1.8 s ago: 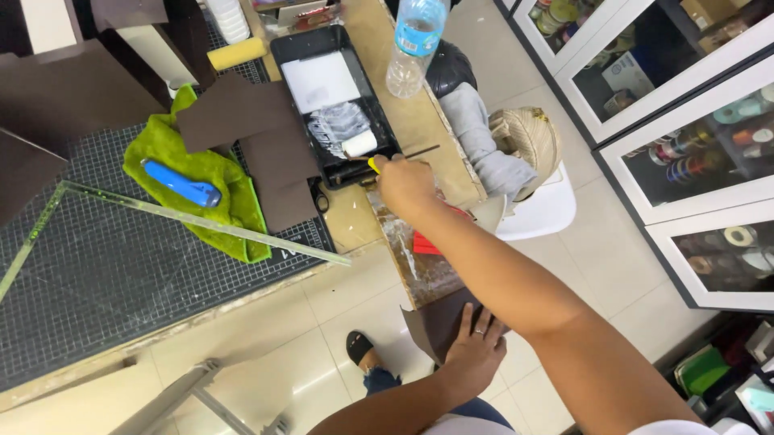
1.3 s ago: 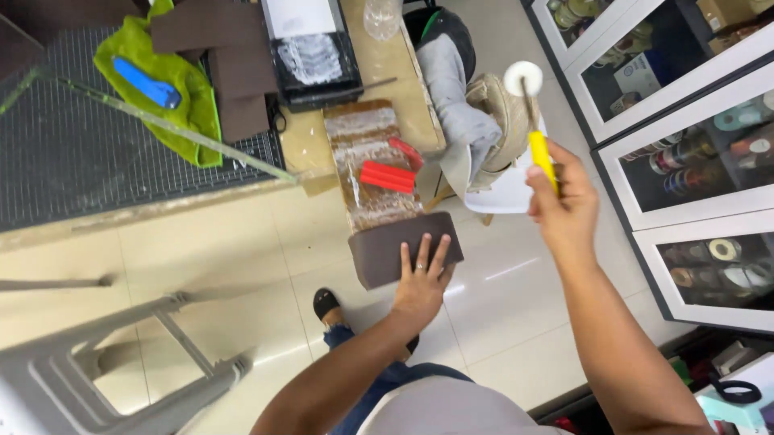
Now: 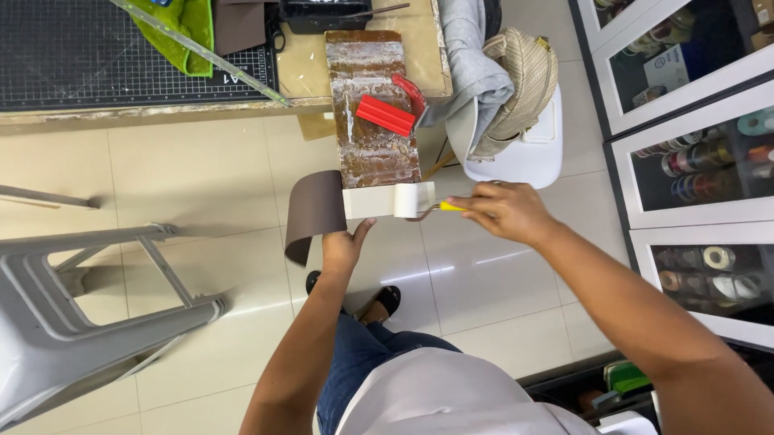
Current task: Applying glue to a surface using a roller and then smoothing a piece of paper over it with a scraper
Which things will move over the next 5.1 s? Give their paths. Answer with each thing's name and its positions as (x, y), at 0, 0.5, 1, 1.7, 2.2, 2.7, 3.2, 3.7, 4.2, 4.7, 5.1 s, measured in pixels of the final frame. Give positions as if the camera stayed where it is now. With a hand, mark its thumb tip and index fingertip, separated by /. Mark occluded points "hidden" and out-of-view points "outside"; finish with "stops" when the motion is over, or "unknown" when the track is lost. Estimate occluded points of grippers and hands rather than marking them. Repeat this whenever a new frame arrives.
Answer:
glue roller with yellow handle: (431, 207) (427, 206) (409, 207) (465, 209) (451, 216) (493, 202) (379, 238) (357, 215) (347, 223) (365, 237) (418, 207)
dark brown paper strip: (314, 211) (320, 201) (315, 217) (321, 204) (320, 204) (321, 203) (318, 206) (327, 200) (322, 204) (328, 201) (321, 205)
white cardboard box: (382, 201) (383, 203) (383, 205) (390, 202) (388, 201) (390, 200) (389, 201) (401, 198) (396, 200) (398, 201) (385, 204)
left hand: (366, 226)/(352, 236) (365, 225)/(343, 205) (369, 224)/(345, 207) (367, 227)/(342, 205) (367, 230)/(342, 212) (366, 224)/(340, 205) (366, 219)/(348, 204) (371, 225)/(355, 204) (371, 226)/(356, 210) (370, 228)/(356, 210) (369, 225)/(348, 203)
right hand: (460, 215)/(449, 208) (457, 213)/(442, 205) (444, 210)/(431, 203) (492, 216)/(483, 209) (487, 222)/(477, 213) (518, 213)/(508, 200) (393, 270)/(387, 245) (358, 255)/(362, 229) (346, 262)/(352, 237) (370, 276)/(369, 250) (439, 222)/(429, 210)

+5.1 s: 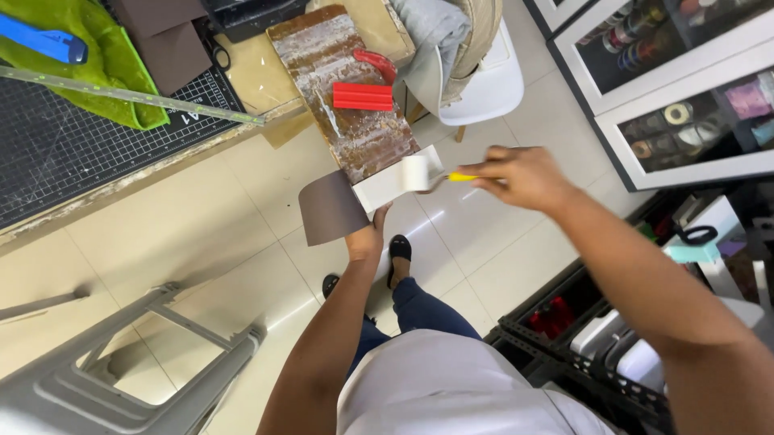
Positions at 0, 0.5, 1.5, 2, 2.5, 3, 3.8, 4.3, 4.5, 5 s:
glue roller with yellow handle: (443, 176) (476, 150) outside (316, 12) stops
dark brown paper strip: (331, 207) (332, 207) (334, 210) (266, 215) (527, 89) (465, 135) (435, 152) (399, 173) (397, 175) (407, 197)
red plastic scraper: (363, 97) (363, 97) (363, 97) (363, 97) (363, 97) (363, 97) (363, 97) (346, 92) (352, 86) (355, 201)
left hand: (385, 208)/(356, 195) (386, 209)/(351, 196) (392, 224)/(355, 213) (424, 188)/(389, 172) (361, 197)/(358, 191) (366, 201)/(363, 196) (366, 200)/(362, 197) (371, 202)/(361, 200) (371, 203)/(358, 199) (382, 200)/(329, 220)
right hand: (471, 184)/(458, 176) (505, 150)/(490, 148) outside (415, 208)/(380, 135) (464, 136)/(467, 130) (456, 142)/(461, 142) (458, 155)/(455, 168) (358, 103)/(358, 74) (359, 98)/(358, 78) (354, 200)/(355, 198)

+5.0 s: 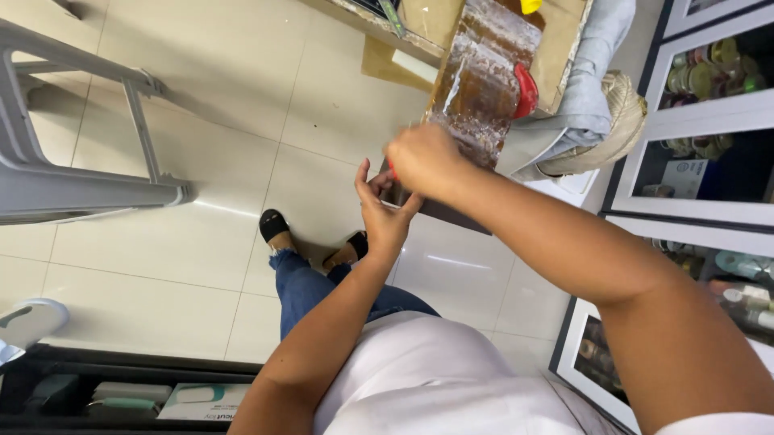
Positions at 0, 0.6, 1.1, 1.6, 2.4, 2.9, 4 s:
dark brown paper strip: (445, 210) (465, 173) (428, 192) (456, 177) (466, 177) (480, 187) (456, 175)
red plastic scraper: (393, 173) (410, 171) (427, 168) (411, 198) (410, 180) (418, 137) (488, 193)
left hand: (424, 192)/(366, 164) (421, 196)/(360, 163) (419, 179)/(406, 171) (426, 162)/(406, 155) (423, 156)/(409, 153) (430, 128)/(417, 131) (426, 198)/(406, 159)
right hand: (400, 170)/(403, 168) (385, 169)/(391, 175) (440, 177)/(433, 153) (435, 194)/(426, 185) (428, 189)/(422, 182) (436, 152)/(433, 142) (482, 205)/(500, 195)

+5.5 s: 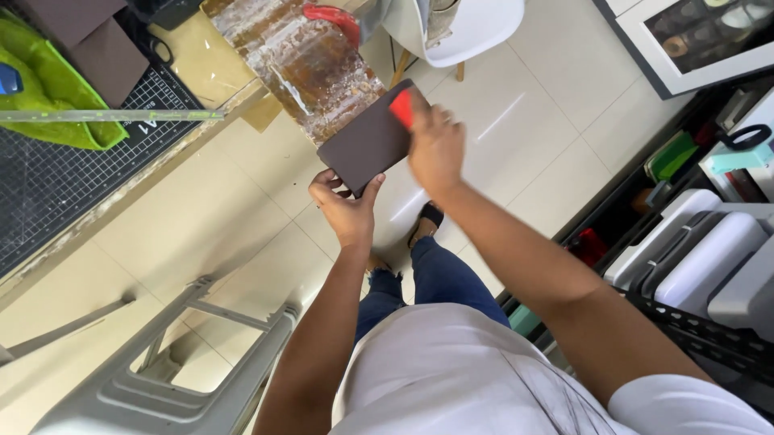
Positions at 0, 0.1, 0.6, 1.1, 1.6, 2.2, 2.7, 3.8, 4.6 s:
dark brown paper strip: (369, 140) (383, 132) (381, 127) (369, 138) (377, 136) (370, 140) (378, 139) (389, 156) (379, 165)
red plastic scraper: (403, 108) (339, 160) (351, 140) (411, 119) (342, 182) (415, 114) (467, 123) (458, 140) (400, 126)
left hand: (380, 179)/(332, 177) (370, 179)/(335, 179) (369, 180)/(331, 179) (375, 178)/(327, 178) (366, 177)/(330, 179) (374, 177)/(327, 177) (378, 179)/(324, 155) (414, 117)/(414, 121) (402, 116)/(402, 117)
right hand: (405, 139)/(401, 104) (357, 175)/(352, 140) (375, 157)/(362, 124) (415, 150)/(408, 116) (375, 192)/(360, 159) (421, 145)/(412, 108) (465, 140)/(469, 113) (464, 146)/(457, 137) (421, 115)/(410, 117)

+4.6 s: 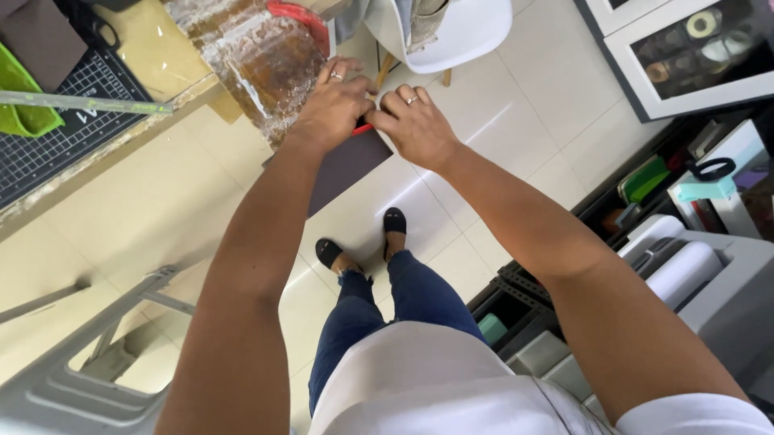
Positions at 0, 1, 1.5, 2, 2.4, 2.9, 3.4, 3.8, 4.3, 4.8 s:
dark brown paper strip: (342, 167) (333, 147) (321, 153) (323, 149) (321, 145) (333, 146) (322, 161) (319, 163) (324, 149) (324, 149)
red plastic scraper: (363, 128) (352, 119) (339, 126) (333, 167) (312, 179) (273, 164) (309, 142) (289, 158) (363, 118) (350, 122)
left hand: (369, 117)/(369, 118) (354, 169)/(342, 159) (333, 183)/(306, 168) (337, 183)/(273, 181) (339, 184)/(268, 182) (336, 184)/(262, 181) (336, 183)/(266, 181) (336, 183)/(266, 181) (336, 187)/(263, 183) (333, 187)/(264, 175)
right hand: (387, 119)/(374, 120) (365, 116)/(360, 109) (352, 129)/(344, 122) (344, 151)/(330, 150) (329, 165)/(311, 166) (297, 161)/(282, 157) (324, 140)/(314, 131) (305, 154)/(294, 146) (375, 132)/(362, 102) (355, 149)/(352, 120)

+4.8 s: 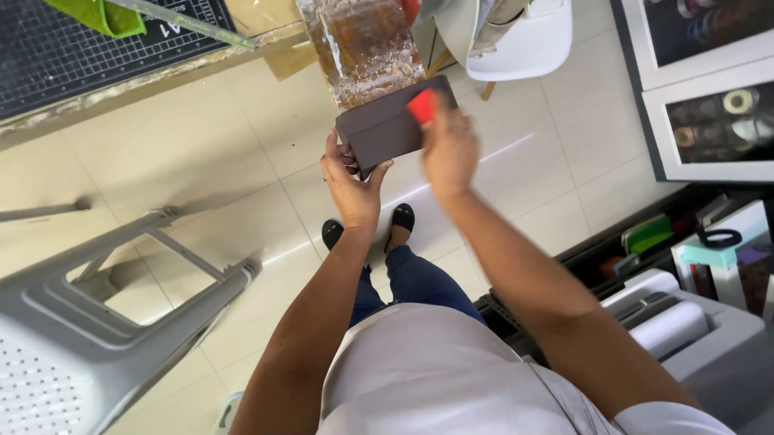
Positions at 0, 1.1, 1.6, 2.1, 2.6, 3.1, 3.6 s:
dark brown paper strip: (389, 126) (393, 128) (397, 129) (397, 126) (395, 119) (409, 123) (392, 132)
red plastic scraper: (422, 106) (432, 127) (363, 161) (391, 140) (354, 167) (336, 143) (355, 113)
right hand: (418, 133)/(425, 104) (426, 149)/(433, 125) (383, 170)/(382, 146) (400, 157)/(400, 134) (373, 161)/(362, 155) (357, 139)/(348, 136) (373, 122)/(367, 104)

